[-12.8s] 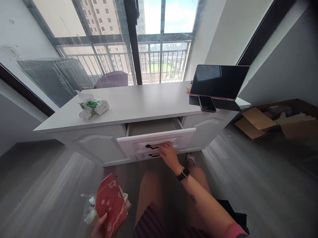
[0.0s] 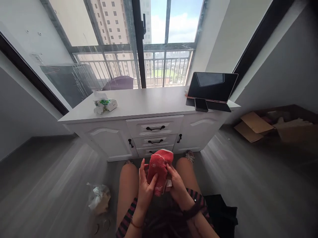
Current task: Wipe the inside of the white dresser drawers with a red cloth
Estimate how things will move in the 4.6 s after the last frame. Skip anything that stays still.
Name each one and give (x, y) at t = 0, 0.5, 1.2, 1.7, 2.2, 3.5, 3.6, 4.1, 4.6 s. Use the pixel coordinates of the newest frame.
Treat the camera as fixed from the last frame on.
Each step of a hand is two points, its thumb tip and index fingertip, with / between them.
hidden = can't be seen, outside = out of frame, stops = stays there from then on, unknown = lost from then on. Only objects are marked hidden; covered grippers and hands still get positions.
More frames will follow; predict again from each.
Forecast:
red patterned cloth: (160, 170) (164, 198) (160, 200) (157, 206) (158, 180) (175, 181) (178, 181) (181, 182) (199, 183)
white drawer with black handle: (156, 127) (156, 127) (156, 127) (156, 127) (156, 127) (156, 127) (156, 127) (156, 131) (156, 136)
left hand: (155, 174)/(147, 160) (164, 214)/(158, 184) (151, 199)/(148, 181) (147, 202)/(145, 184) (149, 182)/(146, 176) (150, 138)/(150, 136) (149, 131)/(150, 130) unknown
right hand: (166, 165)/(162, 162) (165, 211)/(162, 193) (173, 194)/(169, 182) (169, 195)/(162, 197) (167, 178)/(167, 172) (182, 181)/(175, 180) (185, 181)/(177, 181) (189, 183)/(183, 183) (213, 187)/(199, 179)

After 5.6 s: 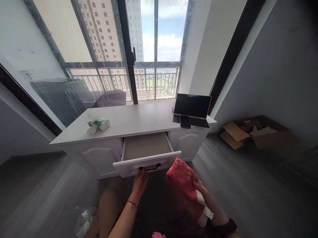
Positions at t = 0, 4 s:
red patterned cloth: (187, 186) (154, 154)
right hand: (192, 180)/(186, 176) (162, 156)/(157, 156)

